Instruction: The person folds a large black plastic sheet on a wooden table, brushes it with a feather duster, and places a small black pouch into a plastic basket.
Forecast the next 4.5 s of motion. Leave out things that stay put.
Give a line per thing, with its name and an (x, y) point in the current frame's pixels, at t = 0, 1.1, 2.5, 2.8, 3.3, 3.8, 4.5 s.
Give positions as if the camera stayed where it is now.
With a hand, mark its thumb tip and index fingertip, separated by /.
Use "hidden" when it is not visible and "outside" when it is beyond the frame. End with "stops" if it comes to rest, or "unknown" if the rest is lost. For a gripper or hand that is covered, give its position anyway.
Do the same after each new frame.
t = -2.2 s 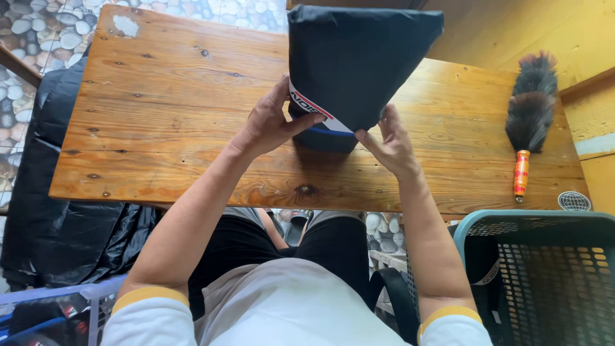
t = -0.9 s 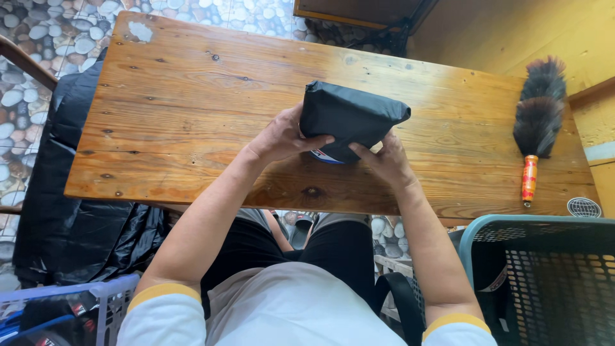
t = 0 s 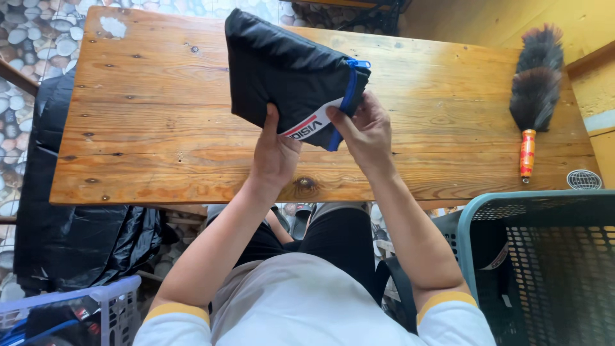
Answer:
black pouch with blue zipper: (291, 82) (335, 116) (337, 118) (336, 117) (334, 116) stops
left hand: (272, 102)/(285, 95) (323, 94)/(322, 85) (324, 91)/(324, 87) (325, 86)/(323, 88) (332, 112)/(325, 94) (330, 106)/(328, 95) (330, 104)/(326, 100)
right hand: (329, 108)/(343, 99) (354, 117)/(350, 81) (348, 92)/(354, 89) (348, 90)/(358, 94) (345, 96)/(357, 97) (337, 104)/(352, 100) (336, 102)/(335, 89)

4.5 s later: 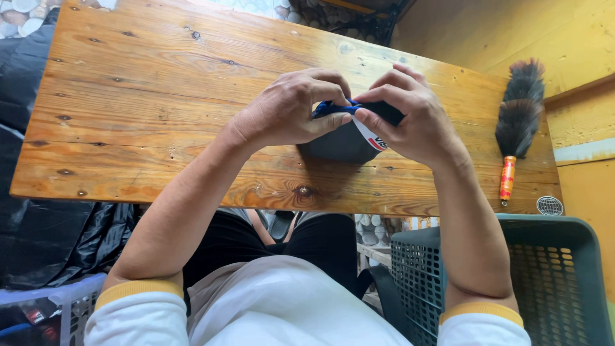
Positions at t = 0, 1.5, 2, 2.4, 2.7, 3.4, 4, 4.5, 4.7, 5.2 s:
black pouch with blue zipper: (348, 129) (349, 130) (348, 131) (347, 135) (349, 133) (353, 133) (345, 140) (348, 143) (349, 144) (342, 146)
left hand: (350, 118)/(345, 112) (349, 113)/(344, 91) (352, 117)/(340, 95) (350, 118)/(336, 108) (352, 114)/(335, 106) (352, 116)/(353, 99) (348, 109)/(349, 99) (347, 115)/(329, 116) (348, 115)/(341, 109) (344, 112)/(339, 108)
right hand: (355, 116)/(354, 103) (356, 114)/(365, 112) (354, 115)/(363, 113) (355, 113)/(357, 89) (354, 111)/(353, 102) (358, 109)/(357, 101) (334, 103)/(321, 95) (330, 116)/(322, 114) (336, 113)/(326, 110) (324, 112)/(310, 106)

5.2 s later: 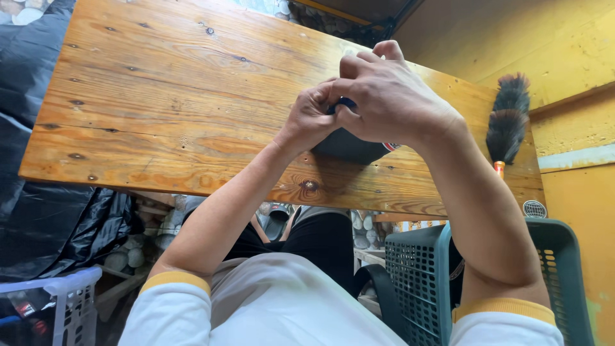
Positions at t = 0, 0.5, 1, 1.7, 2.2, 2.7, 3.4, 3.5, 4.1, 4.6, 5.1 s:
black pouch with blue zipper: (352, 140) (362, 137) (362, 130) (356, 134) (357, 127) (359, 129) (360, 128) (359, 129) (360, 132) (364, 137) (365, 134)
left hand: (354, 109)/(350, 105) (361, 114)/(359, 107) (356, 110)/(360, 101) (355, 109)/(360, 92) (348, 102)/(351, 87) (344, 102)/(347, 89) (345, 110)/(345, 100) (345, 109)/(347, 97) (346, 108)/(351, 95) (373, 129)/(364, 116) (372, 126)/(360, 116)
right hand: (339, 106)/(324, 101) (348, 110)/(339, 115) (345, 105)/(342, 100) (368, 89)/(362, 81) (394, 112)/(405, 93) (386, 128)/(398, 100) (379, 118)/(381, 120) (378, 118)/(382, 120) (374, 119)/(381, 123) (373, 118)/(381, 124) (373, 144)/(385, 117)

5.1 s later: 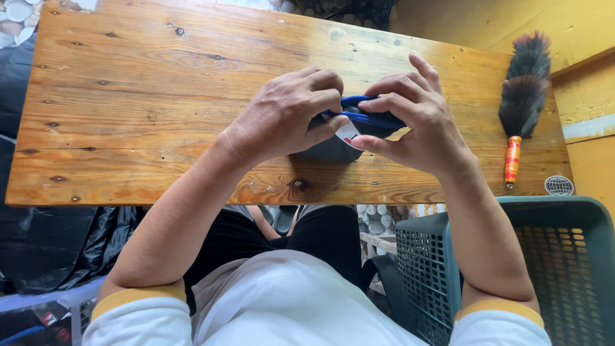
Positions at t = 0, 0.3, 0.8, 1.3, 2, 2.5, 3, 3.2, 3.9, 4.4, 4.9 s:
black pouch with blue zipper: (342, 130) (342, 130) (344, 128) (344, 130) (341, 131) (340, 131) (340, 130) (340, 129) (336, 128) (335, 125) (330, 126)
left hand: (348, 121)/(334, 110) (348, 119)/(332, 108) (346, 116)/(333, 108) (346, 114)/(337, 104) (345, 111)/(345, 100) (347, 117)/(342, 105) (345, 115)/(349, 97) (344, 113)/(351, 85) (344, 114)/(341, 95) (347, 107)/(338, 85) (343, 105)/(343, 94)
right hand: (352, 140)/(363, 108) (354, 127)/(363, 115) (354, 118)/(363, 117) (354, 117)/(353, 88) (353, 115)/(354, 101) (351, 118)/(355, 102) (351, 118)/(356, 109) (351, 116)/(359, 109) (352, 113)/(350, 98) (353, 112)/(352, 97) (347, 105)/(338, 67)

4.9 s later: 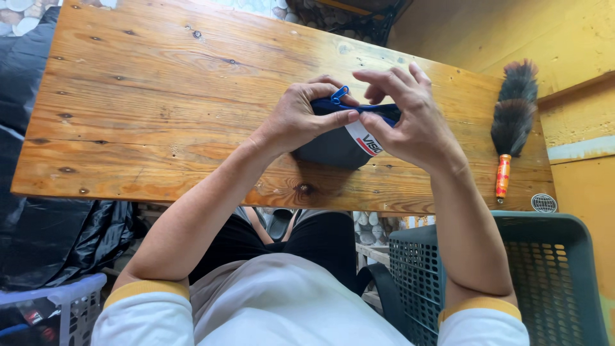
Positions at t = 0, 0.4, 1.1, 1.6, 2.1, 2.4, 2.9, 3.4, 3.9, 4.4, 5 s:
black pouch with blue zipper: (344, 134) (342, 136) (336, 135) (334, 124) (342, 129) (348, 130) (352, 130) (355, 132) (350, 131) (344, 129) (344, 129)
left hand: (358, 115)/(357, 105) (355, 114)/(355, 107) (350, 114)/(356, 98) (340, 101)/(341, 85) (373, 125)/(381, 98) (379, 127)/(382, 105) (378, 128)/(381, 110) (378, 128)/(386, 107) (373, 128)/(388, 102) (364, 110)/(373, 96) (356, 102)/(376, 97)
right hand: (362, 116)/(355, 80) (332, 103)/(343, 95) (351, 97)/(351, 88) (399, 98)/(405, 85) (386, 121)/(391, 103) (385, 126)/(388, 112) (382, 130)/(400, 112) (383, 129)/(391, 120) (377, 125)/(390, 102) (381, 122)/(383, 111) (380, 120)/(384, 109)

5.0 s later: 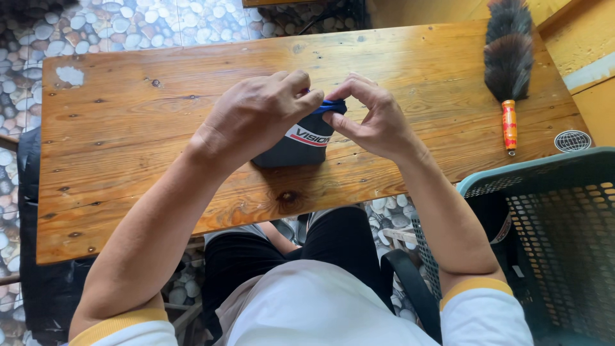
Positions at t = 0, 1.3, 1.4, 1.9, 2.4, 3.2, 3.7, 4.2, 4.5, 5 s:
black pouch with blue zipper: (293, 135) (318, 110) (317, 111) (304, 119) (310, 116) (319, 111) (312, 95) (314, 133) (321, 132) (324, 132)
feather duster with orange handle: (507, 66) (507, 64) (506, 62) (330, 110) (349, 126) (392, 85) (382, 50) (358, 123) (365, 139) (386, 120)
left hand: (297, 104)/(312, 95) (279, 102)/(262, 85) (275, 102)/(263, 92) (282, 113)/(270, 99) (286, 123)/(272, 101) (307, 123)/(279, 106) (301, 121)/(265, 67) (286, 143)/(284, 123) (284, 140)/(307, 122) (285, 138)/(309, 124)
right hand: (326, 115)/(327, 103) (481, 103)/(512, 90) (493, 111)/(508, 106) (397, 186)/(397, 150) (403, 199)/(398, 168) (401, 149)/(406, 138) (378, 114)/(379, 108) (420, 186)/(416, 163) (434, 195)/(428, 171) (438, 189)/(437, 166)

